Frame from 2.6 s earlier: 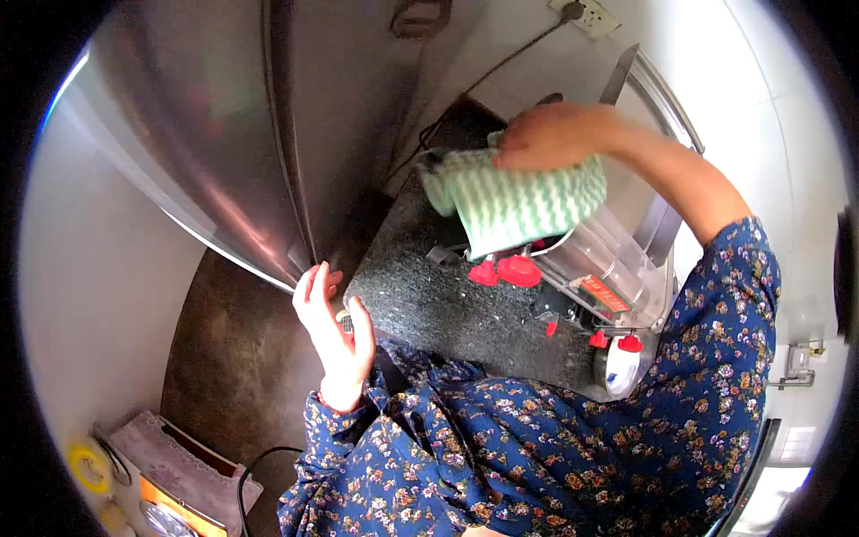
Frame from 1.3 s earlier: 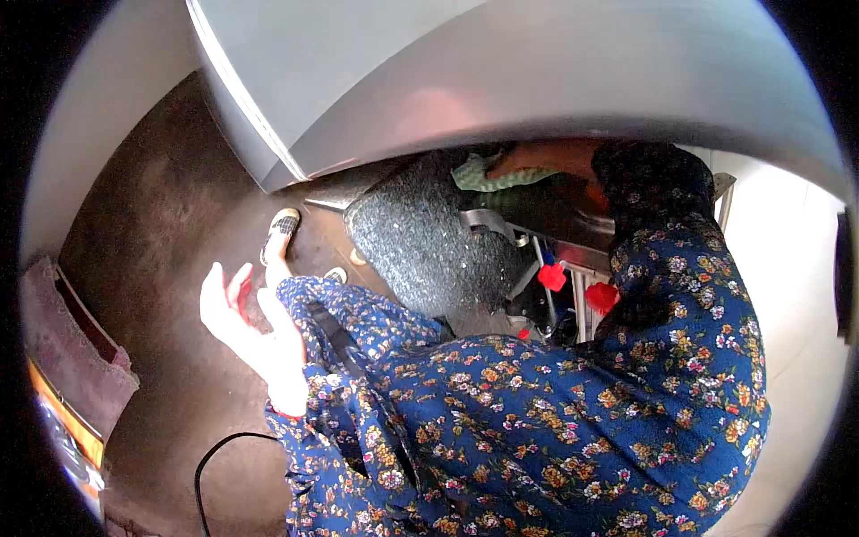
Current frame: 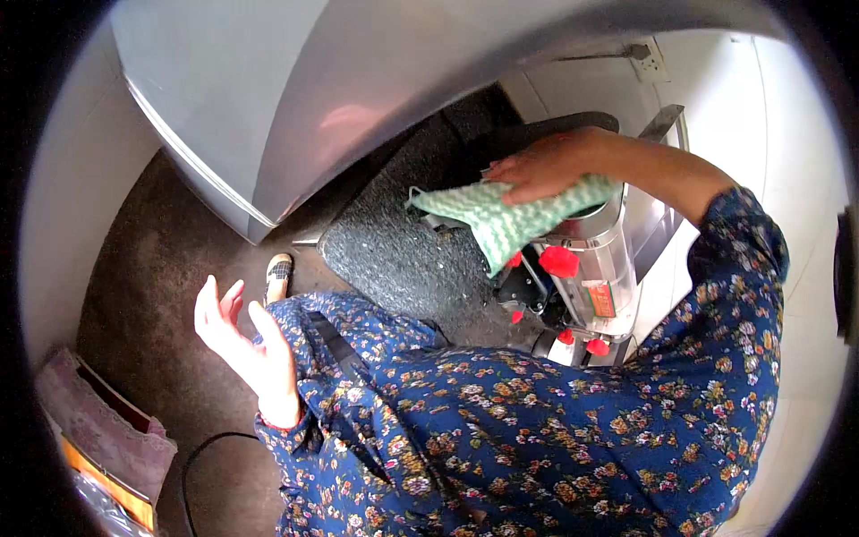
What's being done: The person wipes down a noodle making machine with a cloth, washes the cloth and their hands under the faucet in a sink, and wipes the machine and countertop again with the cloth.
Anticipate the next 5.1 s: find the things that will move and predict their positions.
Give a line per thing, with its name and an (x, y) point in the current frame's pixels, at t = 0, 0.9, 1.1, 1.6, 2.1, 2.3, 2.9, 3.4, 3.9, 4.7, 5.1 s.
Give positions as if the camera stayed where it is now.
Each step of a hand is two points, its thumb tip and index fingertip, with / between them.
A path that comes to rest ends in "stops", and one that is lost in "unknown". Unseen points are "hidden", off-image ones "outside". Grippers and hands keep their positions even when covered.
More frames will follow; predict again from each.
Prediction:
green and white striped cloth: (510, 215) (498, 140) (483, 128) (466, 171) (424, 147) (426, 167) (605, 245) (631, 214) (586, 119) (587, 132) (561, 130)
left hand: (249, 305)/(208, 279) (302, 268)/(271, 225) (331, 223)/(317, 168) (357, 175)/(360, 124) (365, 198)/(359, 149) (363, 209)/(359, 167) (476, 122)/(463, 72) (483, 105)/(440, 62) (476, 104)/(439, 67) (443, 99)/(397, 66) (425, 97)/(368, 64)
right hand: (504, 204)/(491, 188) (526, 132)/(511, 87) (507, 177)/(513, 113) (457, 199)/(460, 184) (448, 186)/(461, 167) (419, 203)/(443, 178) (571, 255)/(593, 246) (622, 260)/(626, 235) (591, 117)/(577, 115) (596, 135)/(584, 126) (568, 132)/(554, 120)

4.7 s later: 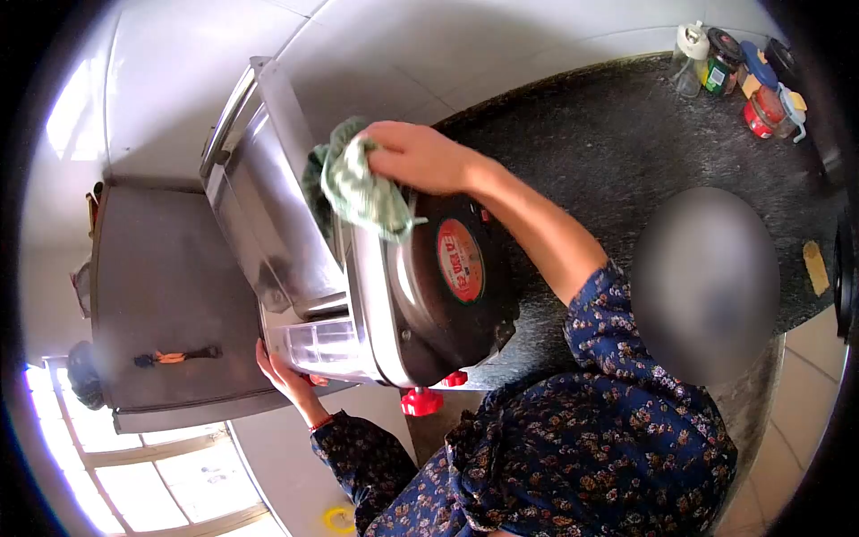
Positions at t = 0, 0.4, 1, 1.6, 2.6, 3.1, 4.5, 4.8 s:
green and white striped cloth: (356, 185) (404, 141) (305, 203) (241, 90) (329, 147) (337, 190) (272, 194) (244, 250)
left hand: (267, 354)/(259, 339) (265, 360)/(257, 345) (267, 364)/(258, 348) (266, 361)/(256, 344) (267, 363)/(254, 349) (270, 361)/(253, 350) (332, 383)/(278, 372) (349, 405)/(293, 388)
right hand: (369, 165)/(365, 161) (403, 143)/(391, 138) (325, 246)/(315, 213) (242, 120)/(262, 95) (319, 117)/(306, 105) (343, 175)/(334, 169) (245, 186)/(253, 162) (265, 273)/(261, 250)

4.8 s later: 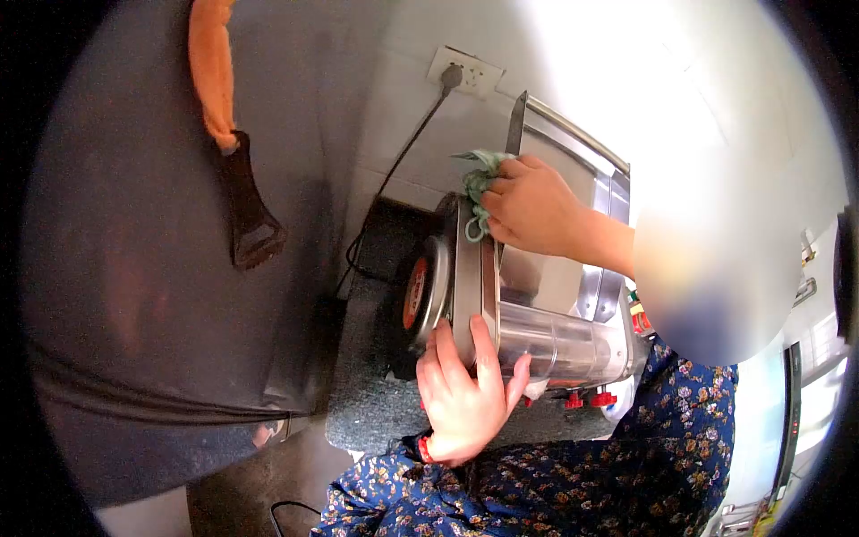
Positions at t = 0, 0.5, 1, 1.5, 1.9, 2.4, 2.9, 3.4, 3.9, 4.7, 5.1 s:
green and white striped cloth: (481, 185) (509, 123) (499, 186) (629, 288) (484, 278) (521, 296) (501, 175) (539, 240) (546, 232) (520, 231) (561, 237)
left hand: (519, 355)/(478, 316) (528, 332)/(492, 292) (534, 302)/(500, 261) (512, 323)/(497, 284) (481, 318)/(466, 284) (494, 318)/(472, 282) (503, 321)/(473, 283) (504, 323)/(477, 284) (500, 332)/(476, 288) (499, 326)/(475, 286) (498, 326)/(466, 289)
right hand: (494, 216)/(503, 203) (509, 127)/(515, 121) (501, 213)/(510, 205) (658, 262)/(645, 254) (493, 270)/(488, 275) (529, 294)/(534, 294) (502, 172)/(499, 150) (545, 246)/(568, 222) (524, 229)/(568, 219) (507, 272)/(485, 248) (568, 257)/(553, 243)

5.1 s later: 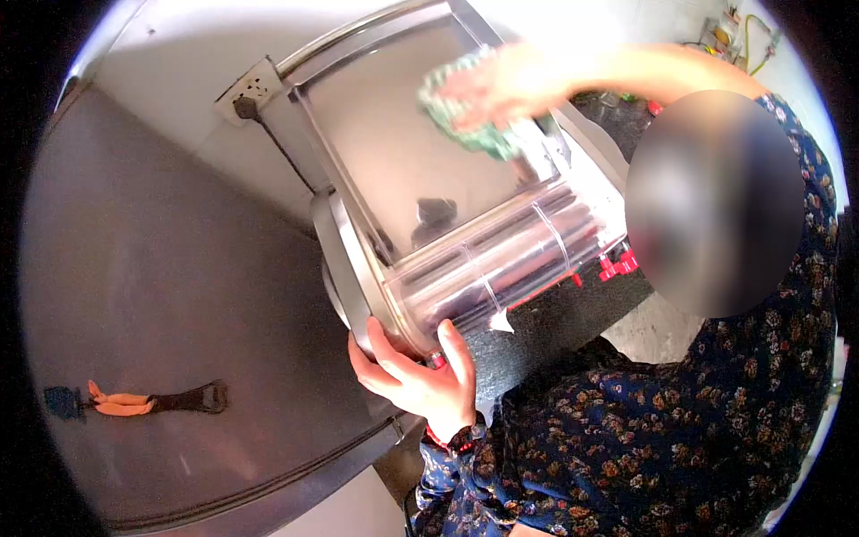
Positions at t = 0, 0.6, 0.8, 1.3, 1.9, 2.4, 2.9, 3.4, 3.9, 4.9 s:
green and white striped cloth: (463, 107) (494, 160) (530, 190) (437, 240) (516, 115) (626, 237) (557, 227) (635, 252) (522, 155) (537, 187)
left hand: (446, 320)/(367, 322) (445, 313)/(393, 314) (452, 306)/(397, 310) (471, 299)/(407, 309) (440, 315)/(386, 324) (441, 308)/(395, 308) (424, 347)/(380, 342) (596, 266)/(555, 227) (577, 249)/(539, 213) (579, 239)/(520, 209)
right hand: (494, 125)/(461, 123) (516, 162)/(509, 146) (532, 178)/(528, 173) (440, 238)/(433, 236) (522, 127)/(506, 131) (639, 238)/(627, 220) (521, 274)/(519, 251) (649, 250)/(635, 253) (527, 159)/(505, 159) (548, 210)/(525, 178)

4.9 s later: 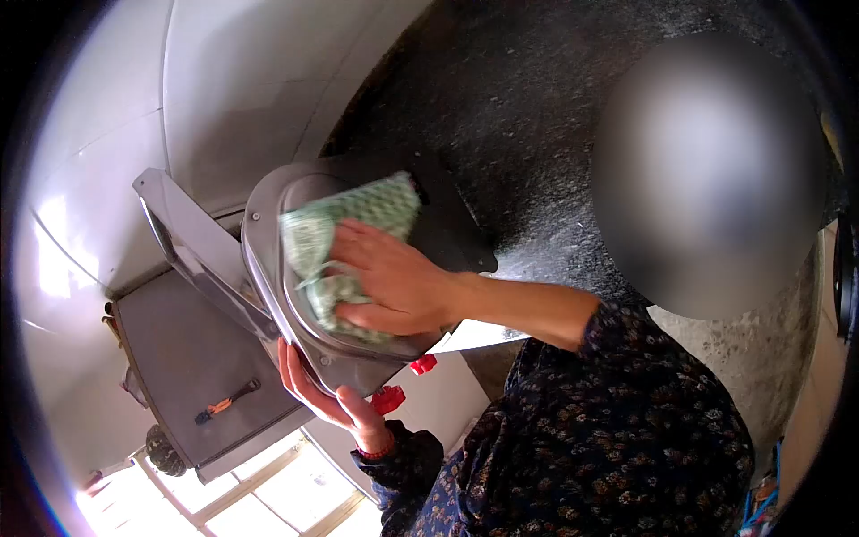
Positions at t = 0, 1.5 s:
green and white striped cloth: (342, 242) (494, 261)
right hand: (338, 310)/(313, 248) (500, 275)/(491, 273)

